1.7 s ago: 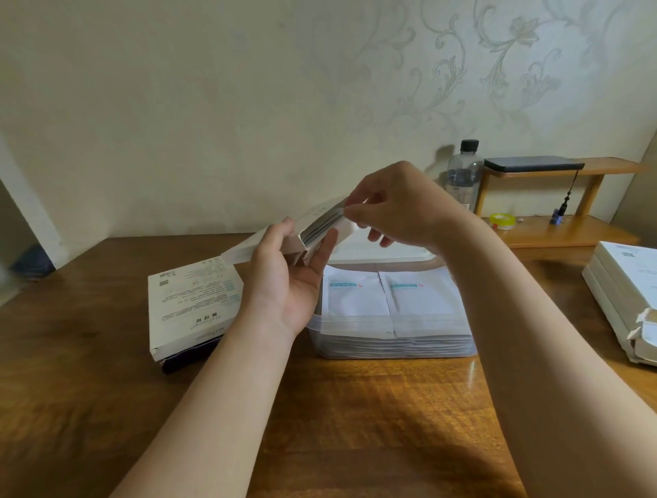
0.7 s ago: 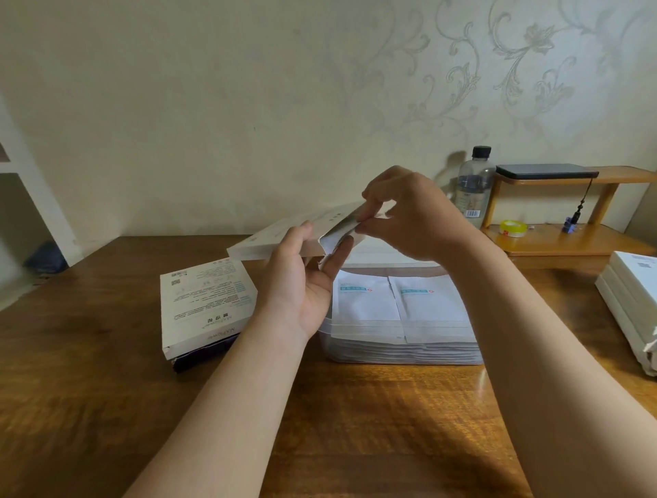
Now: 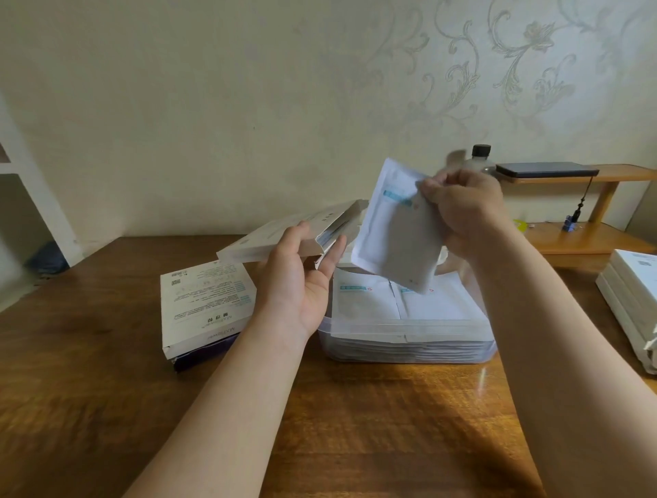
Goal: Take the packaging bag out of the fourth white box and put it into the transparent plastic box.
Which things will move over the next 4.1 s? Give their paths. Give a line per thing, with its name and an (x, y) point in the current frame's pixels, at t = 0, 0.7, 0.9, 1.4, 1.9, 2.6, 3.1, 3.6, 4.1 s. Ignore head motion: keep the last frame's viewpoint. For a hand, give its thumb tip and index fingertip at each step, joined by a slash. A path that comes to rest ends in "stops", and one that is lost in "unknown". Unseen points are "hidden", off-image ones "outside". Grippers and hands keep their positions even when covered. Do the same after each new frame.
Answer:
white sachet with teal label: (401, 226) (396, 300) (382, 298) (359, 305) (359, 304) (357, 305) (366, 305) stops
right hand: (418, 184)/(431, 186) (391, 294)/(401, 260) (383, 328)/(367, 271) (357, 337)/(337, 279) (350, 327)/(340, 271) (351, 334)/(339, 278) (362, 223)/(359, 221) (356, 237)/(332, 223) (365, 227)/(364, 223)

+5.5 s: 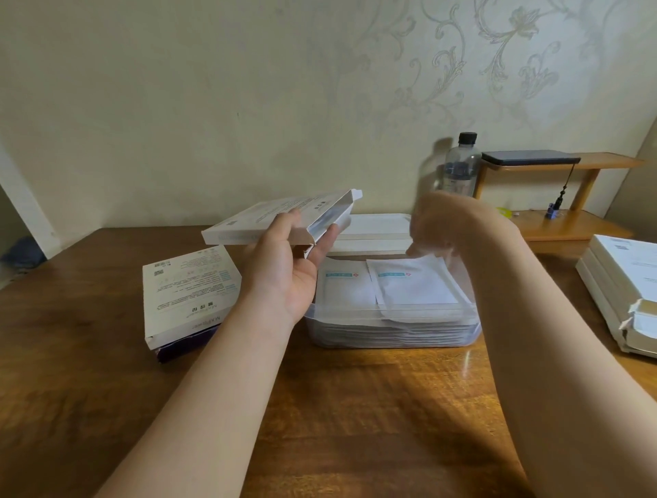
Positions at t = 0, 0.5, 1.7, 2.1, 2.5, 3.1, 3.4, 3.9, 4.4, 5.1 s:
white sachet with teal label: (416, 287) (422, 291) (429, 294) (425, 289) stops
white sachet with teal label: hidden hidden hidden hidden hidden (342, 195) (359, 172) (381, 225) (360, 271) (357, 279)
right hand: (408, 253)/(420, 242) (395, 312)/(385, 265) (393, 325)/(398, 272) (348, 241)/(340, 199) (352, 229)/(312, 211) (369, 175)/(365, 180) (397, 152)/(398, 155) (407, 187)/(403, 185) (386, 240)/(385, 241) (367, 257)/(379, 245)

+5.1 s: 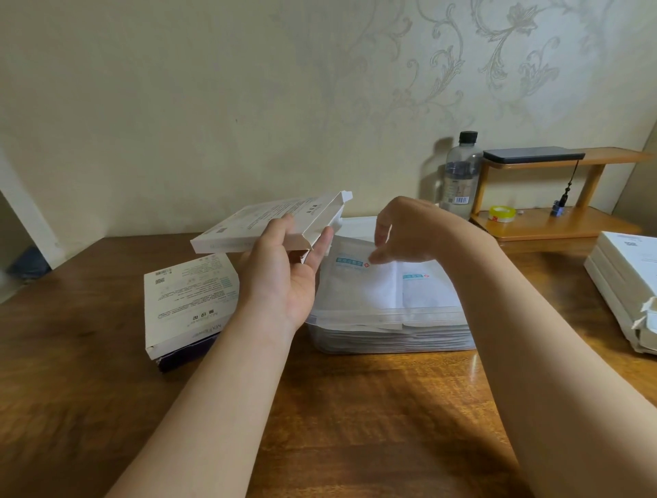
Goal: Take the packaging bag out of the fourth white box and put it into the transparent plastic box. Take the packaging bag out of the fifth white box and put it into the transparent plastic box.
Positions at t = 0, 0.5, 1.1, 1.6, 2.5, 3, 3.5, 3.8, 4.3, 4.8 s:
white cardboard box: (267, 221) (269, 220) (271, 219) (273, 218) (270, 204) (469, 93) outside outside outside outside
left hand: (298, 214)/(285, 208) (300, 215)/(289, 208) (300, 215)/(284, 207) (302, 216)/(293, 205) (304, 213)/(292, 203) (377, 169)/(390, 169) (643, 198)/(631, 211) outside outside (650, 223)/(611, 218)
right hand: (369, 260)/(381, 247) (355, 313)/(344, 266) (343, 306)/(337, 258) (337, 317)/(328, 267) (341, 290)/(340, 239) (499, 125)/(471, 167) outside outside outside outside

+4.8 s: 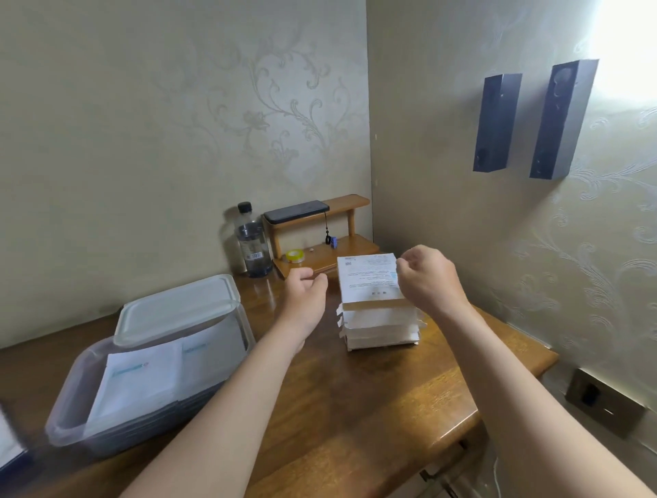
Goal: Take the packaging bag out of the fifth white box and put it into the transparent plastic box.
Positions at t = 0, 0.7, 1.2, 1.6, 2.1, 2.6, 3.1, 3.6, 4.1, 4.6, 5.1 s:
white cardboard box: (7, 442) (7, 442) (7, 442) outside outside outside (99, 318) (135, 304) (139, 305) (141, 305) (145, 305)
left hand: (321, 273)/(312, 268) outside outside outside outside outside (65, 367)/(80, 330) (110, 340)/(113, 312) (116, 339)/(117, 311) stops
right hand: (405, 257)/(404, 271) (61, 323)/(69, 329) outside outside outside outside (125, 337)/(104, 334) (143, 333)/(136, 330) (149, 336)/(145, 339) (149, 334)/(142, 335) (147, 333)/(141, 330)

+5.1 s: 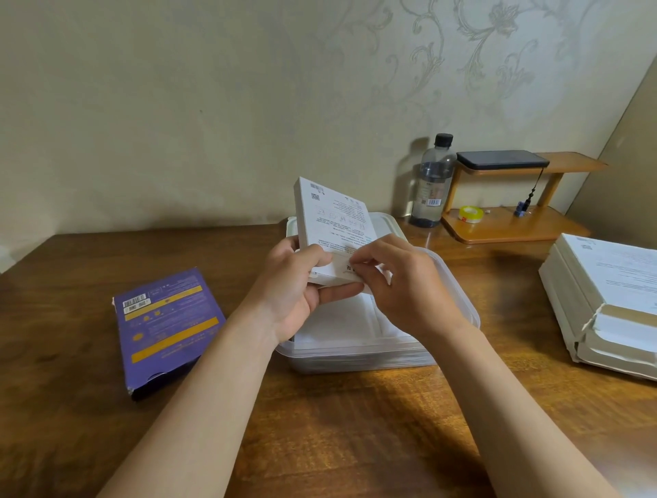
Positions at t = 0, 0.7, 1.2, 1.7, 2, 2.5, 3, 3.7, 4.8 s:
white cardboard box: (336, 229) (324, 225) (302, 216) (297, 216) (300, 215) (329, 215) (333, 224) (333, 233) (328, 228)
left hand: (332, 258)/(333, 231) (323, 251)/(328, 223) (319, 252)/(315, 216) (312, 249)/(307, 216) (310, 245)/(306, 210) (331, 252)/(331, 220) (335, 251)/(336, 227) (325, 238)/(338, 231) (331, 245)/(333, 222)
right hand: (359, 264)/(354, 259) (367, 254)/(364, 258) (364, 261)/(362, 257) (363, 261)/(359, 260) (388, 246)/(379, 227) (389, 242)/(384, 226) (388, 260)/(384, 235) (372, 264)/(395, 219) (391, 259)/(392, 224)

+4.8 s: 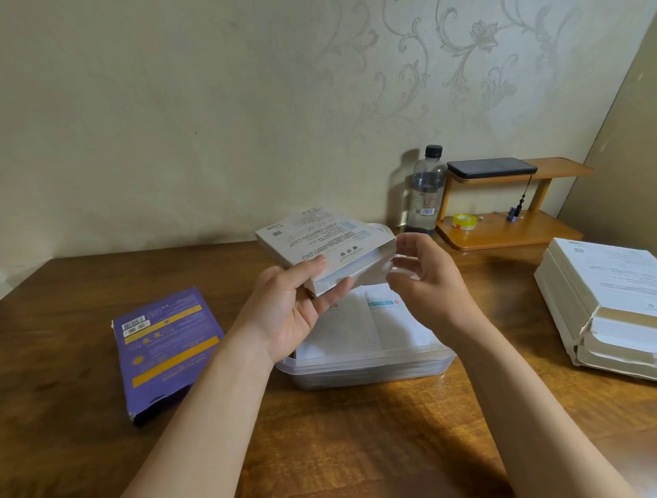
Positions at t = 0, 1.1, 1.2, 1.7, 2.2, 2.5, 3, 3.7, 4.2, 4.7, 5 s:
white cardboard box: (324, 243) (306, 236) (306, 236) (305, 236) (301, 231) (288, 230) (270, 232) (255, 239) (258, 239) stops
white sachet with teal label: hidden hidden hidden hidden hidden hidden (330, 251) (391, 231) (396, 297) (392, 317) (398, 317)
left hand: (328, 261)/(330, 237) (316, 252)/(328, 236) (319, 250)/(328, 236) (311, 249)/(316, 231) (315, 255)/(320, 233) (313, 255)/(309, 235) (314, 263)/(302, 243) (306, 263)/(286, 244) (308, 261)/(293, 247) (309, 261)/(286, 242) (310, 262)/(287, 238)
right hand: (388, 271)/(387, 237) (316, 285)/(321, 287) (316, 286)/(322, 290) (363, 258)/(344, 254) (340, 251)/(344, 251) (326, 247)/(328, 244) (322, 229)/(335, 252) (418, 196)/(396, 183) (384, 269)/(389, 269) (382, 302)/(384, 288) (366, 333)/(378, 303)

